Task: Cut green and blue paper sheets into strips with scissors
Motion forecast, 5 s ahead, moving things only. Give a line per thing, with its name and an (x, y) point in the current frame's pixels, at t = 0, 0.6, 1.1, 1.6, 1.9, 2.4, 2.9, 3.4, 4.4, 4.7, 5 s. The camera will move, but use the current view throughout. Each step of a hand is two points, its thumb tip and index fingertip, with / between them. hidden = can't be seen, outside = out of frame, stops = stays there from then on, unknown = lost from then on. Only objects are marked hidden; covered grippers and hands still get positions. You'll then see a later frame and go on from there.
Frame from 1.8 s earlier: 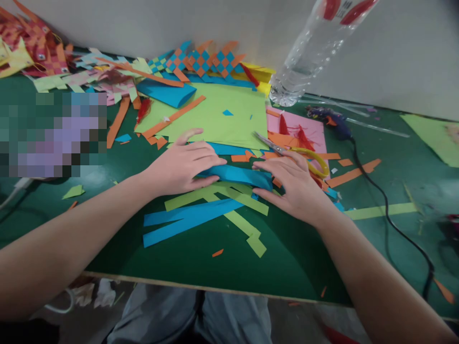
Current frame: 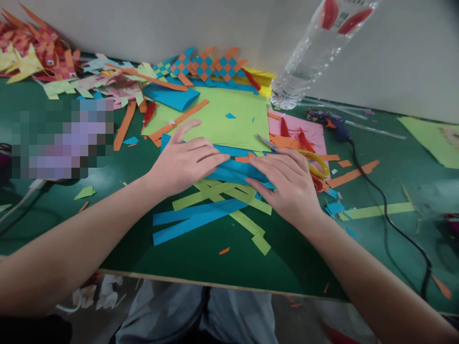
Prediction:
long folded blue paper strip: (233, 167) (223, 160) (224, 158) (211, 161) (209, 160) (209, 162) (215, 175) (218, 175) (217, 170) (221, 167) (228, 163)
left hand: (221, 163)/(228, 161) (212, 151)/(213, 157) (209, 152)/(220, 153) (225, 169)/(235, 167) (219, 165)/(233, 167) (234, 177)/(242, 160) (232, 174)/(228, 176) (230, 171)/(229, 174) (229, 168)/(224, 172) (228, 166)/(221, 169) (225, 163)/(219, 167)
right hand: (250, 179)/(243, 164) (247, 166)/(238, 161) (256, 165)/(249, 168) (255, 173)/(247, 160) (250, 170)/(238, 184) (244, 176)/(240, 174) (241, 178)/(236, 176) (242, 175)/(239, 173) (246, 167)/(249, 174) (249, 165)/(260, 176) (258, 157)/(263, 162)

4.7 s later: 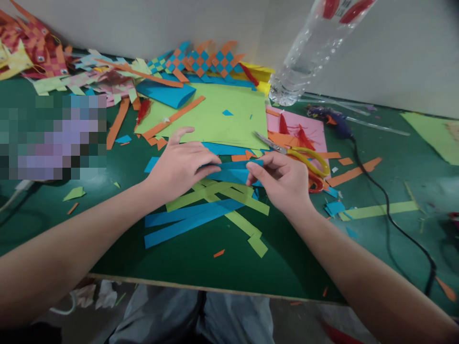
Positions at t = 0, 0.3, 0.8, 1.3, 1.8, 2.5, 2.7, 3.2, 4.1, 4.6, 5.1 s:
long folded blue paper strip: (215, 166) (223, 162) (247, 153) (289, 160) (298, 156) (320, 176) (323, 182) (325, 182) (326, 185) stops
left hand: (223, 165)/(216, 168) (220, 162)/(214, 166) (215, 157)/(208, 165) (229, 172)/(222, 178) (234, 176)/(227, 180) (237, 176)/(222, 183) (237, 176)/(224, 180) (236, 178)/(225, 176) (239, 176)/(224, 182) (243, 173)/(226, 187) (241, 183)/(230, 183)
right hand: (245, 164)/(256, 175) (254, 155)/(260, 160) (299, 134)/(302, 158) (228, 184)/(232, 172) (235, 174)/(239, 179) (234, 174)/(236, 182) (234, 175)/(234, 180) (235, 172)/(240, 175) (233, 174)/(239, 183) (236, 174)/(239, 186) (234, 179)/(237, 187)

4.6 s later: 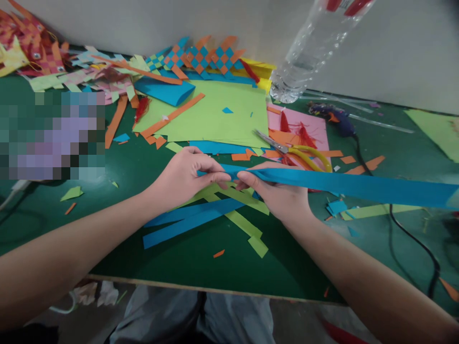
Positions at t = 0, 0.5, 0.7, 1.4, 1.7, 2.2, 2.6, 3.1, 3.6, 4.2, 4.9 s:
long folded blue paper strip: (330, 184) (330, 187) (330, 187) (304, 161) (283, 155) (284, 165) (282, 166) (282, 167) (282, 167) (273, 163) (260, 161)
left hand: (243, 172)/(226, 187) (241, 183)/(230, 182) (243, 184)/(230, 195) (224, 178)/(214, 186) (218, 175)/(209, 183) (232, 188)/(225, 195) (234, 189)/(225, 192) (231, 182)/(223, 196) (234, 182)/(213, 194) (229, 181)/(211, 188) (226, 183)/(208, 186)
right hand: (236, 173)/(239, 185) (234, 178)/(238, 186) (228, 183)/(235, 191) (243, 160)/(254, 182) (259, 146)/(271, 169) (228, 185)/(235, 182) (229, 178)/(238, 173) (231, 173)/(238, 174) (232, 173)/(238, 179) (246, 160)/(245, 165) (257, 152)/(256, 159)

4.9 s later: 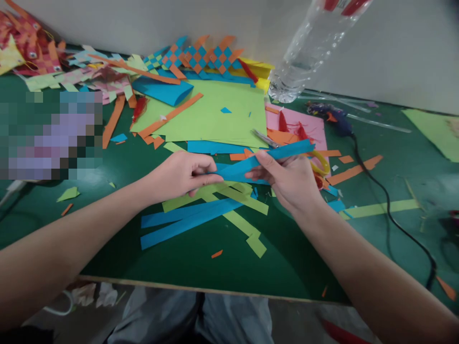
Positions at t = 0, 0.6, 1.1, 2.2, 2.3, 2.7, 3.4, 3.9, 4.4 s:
long folded blue paper strip: (258, 161) (254, 161) (247, 161) (225, 138) (224, 147) (225, 176) (228, 185) (229, 186) (221, 183)
left hand: (224, 183)/(206, 186) (223, 182)/(204, 185) (218, 178)/(202, 182) (184, 114)/(181, 109) (160, 89)/(163, 90) (218, 169)/(228, 167) (223, 195)/(236, 185) (216, 185)/(234, 186) (218, 186)/(230, 180)
right hand: (255, 152)/(254, 158) (262, 142)/(263, 155) (269, 137)/(268, 149) (273, 134)/(277, 140) (267, 137)/(272, 142) (243, 157)/(239, 168) (285, 141)/(279, 143) (304, 159)/(305, 152) (291, 164)/(297, 152)

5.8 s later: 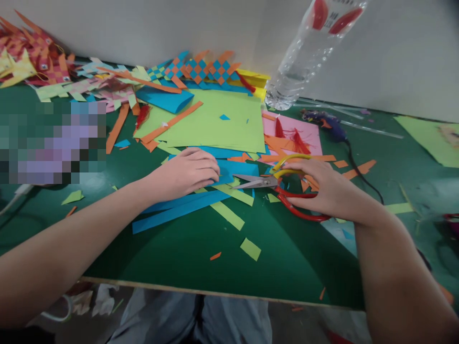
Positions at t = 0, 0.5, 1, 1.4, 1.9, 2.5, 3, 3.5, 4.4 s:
long folded blue paper strip: (220, 177) (215, 183) (214, 183) (213, 184) (212, 188) (212, 188) (212, 188) (214, 188) (220, 185)
red and yellow handled scissors: (277, 181) (275, 184) (274, 184) (274, 183) (273, 186) (266, 187) (266, 188) (273, 188) (273, 186)
left hand: (216, 182)/(217, 182) (214, 182)/(227, 177) (204, 177)/(227, 181) (202, 176)/(227, 182) (206, 181)/(230, 184) (206, 179)/(230, 183) (209, 180)/(230, 183) (211, 186)/(227, 184) (215, 189)/(231, 182)
right hand: (283, 197)/(279, 171) (286, 197)/(278, 170) (284, 195)/(276, 170) (286, 196)/(277, 168) (283, 200)/(272, 173) (275, 200)/(267, 175) (275, 202)/(266, 177) (281, 201)/(271, 178) (281, 198)/(274, 175)

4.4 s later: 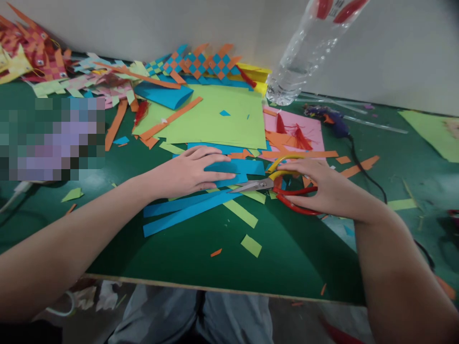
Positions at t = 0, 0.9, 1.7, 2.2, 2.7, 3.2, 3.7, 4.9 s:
red and yellow handled scissors: (274, 183) (273, 187) (268, 186) (265, 189) (269, 187) (265, 185) (264, 184) (275, 185)
left hand: (216, 186)/(232, 179) (216, 189)/(234, 185) (212, 182)/(233, 182) (212, 181)/(235, 182) (217, 185)/(232, 181) (213, 180)/(234, 180) (207, 179)/(233, 182) (223, 189)/(235, 184)
right hand: (282, 194)/(275, 171) (283, 200)/(274, 175) (278, 199)/(268, 175) (275, 203)/(266, 180) (278, 199)/(269, 177) (274, 199)/(266, 178) (273, 197)/(264, 175) (287, 196)/(279, 174)

